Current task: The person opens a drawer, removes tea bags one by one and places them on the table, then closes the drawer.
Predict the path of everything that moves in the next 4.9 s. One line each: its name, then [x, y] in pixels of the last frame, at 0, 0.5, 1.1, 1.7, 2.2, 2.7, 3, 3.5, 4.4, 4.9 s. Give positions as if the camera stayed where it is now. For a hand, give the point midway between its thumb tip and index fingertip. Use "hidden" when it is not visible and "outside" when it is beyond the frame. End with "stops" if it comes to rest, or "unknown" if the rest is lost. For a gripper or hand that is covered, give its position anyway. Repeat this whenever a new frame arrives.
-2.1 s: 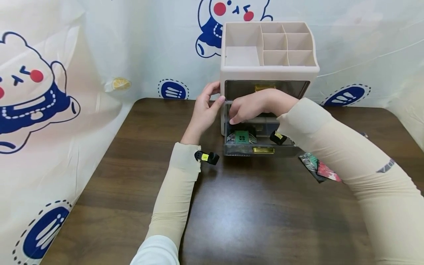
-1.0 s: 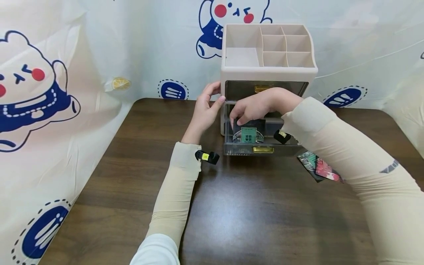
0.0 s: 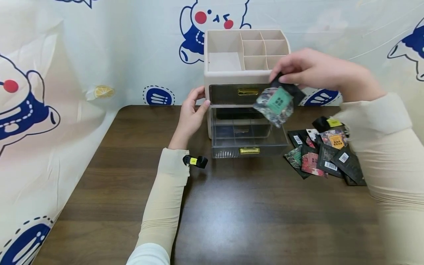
clear middle drawer with gold handle: [249, 144] [249, 144] [249, 144] [249, 144] [249, 144] [247, 145] [248, 145] [247, 135] [243, 115] [244, 115]
tea bag with green label: [279, 102] [333, 114] [357, 147] [349, 153] stops
right hand: [269, 79] [330, 96] [357, 134] [350, 134] [313, 116] [253, 147] [252, 152] [247, 138] [245, 126] [242, 128]

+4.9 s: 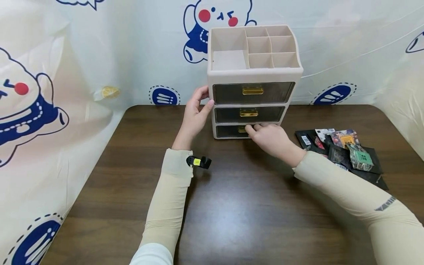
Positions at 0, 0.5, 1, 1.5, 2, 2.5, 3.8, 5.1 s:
clear bottom drawer with gold handle: [243, 132] [244, 135] [250, 155] stops
black tea bag with barcode: hidden hidden [246, 133] [246, 133] [246, 133] [243, 139] [257, 148] [278, 130]
right hand: [247, 128] [245, 135] [248, 161] [251, 161] [246, 134] [237, 135] [254, 136] [280, 121]

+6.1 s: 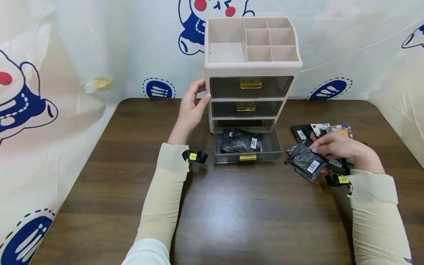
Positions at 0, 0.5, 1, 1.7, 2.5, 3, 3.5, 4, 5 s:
black tea bag with barcode: [307, 161] [295, 169] stops
black tea bag with barcode: [242, 141] [242, 141] [242, 141] [242, 141] [243, 143] [248, 142] [270, 129] [308, 135] [314, 157]
right hand: [307, 150] [305, 138] [277, 124] [244, 125] [243, 129] [245, 129] [269, 115] [310, 121] [314, 138]

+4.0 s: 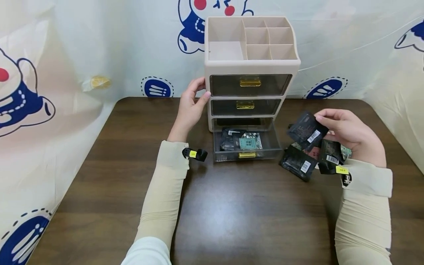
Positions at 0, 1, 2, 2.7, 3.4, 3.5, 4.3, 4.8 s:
black tea bag with barcode: [307, 132] [312, 154] hidden [307, 155] stops
tea bag with green label: [248, 142] [248, 142] [248, 142] [249, 142] [251, 142] [252, 141] [259, 134] [283, 126]
right hand: [308, 119] [312, 135] [248, 118] [240, 126] [242, 128] [242, 129] [254, 121] [284, 112]

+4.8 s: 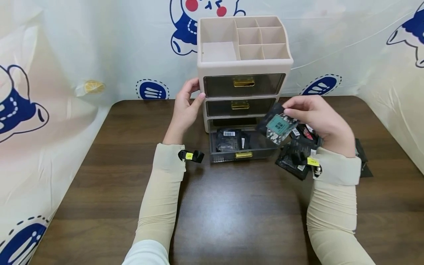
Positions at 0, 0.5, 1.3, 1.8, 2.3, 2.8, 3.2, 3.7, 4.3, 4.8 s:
tea bag with green label: [278, 125] [315, 127] [322, 139] [313, 147] stops
right hand: [278, 111] [317, 115] [323, 128] [316, 120] [282, 112] [236, 120] [223, 124] [218, 126] [222, 127] [219, 133]

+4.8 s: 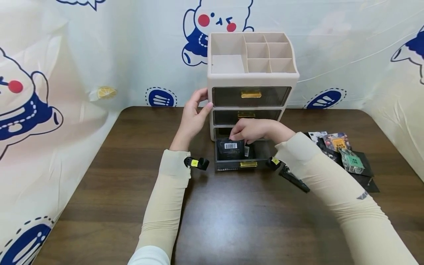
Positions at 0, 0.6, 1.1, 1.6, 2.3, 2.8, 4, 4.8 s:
black tea bag with barcode: [231, 149] [234, 145] [280, 126] [332, 129] [331, 143] [313, 147] stops
right hand: [225, 141] [226, 136] [279, 117] [337, 123] [334, 135] [320, 123] [239, 133] [235, 135]

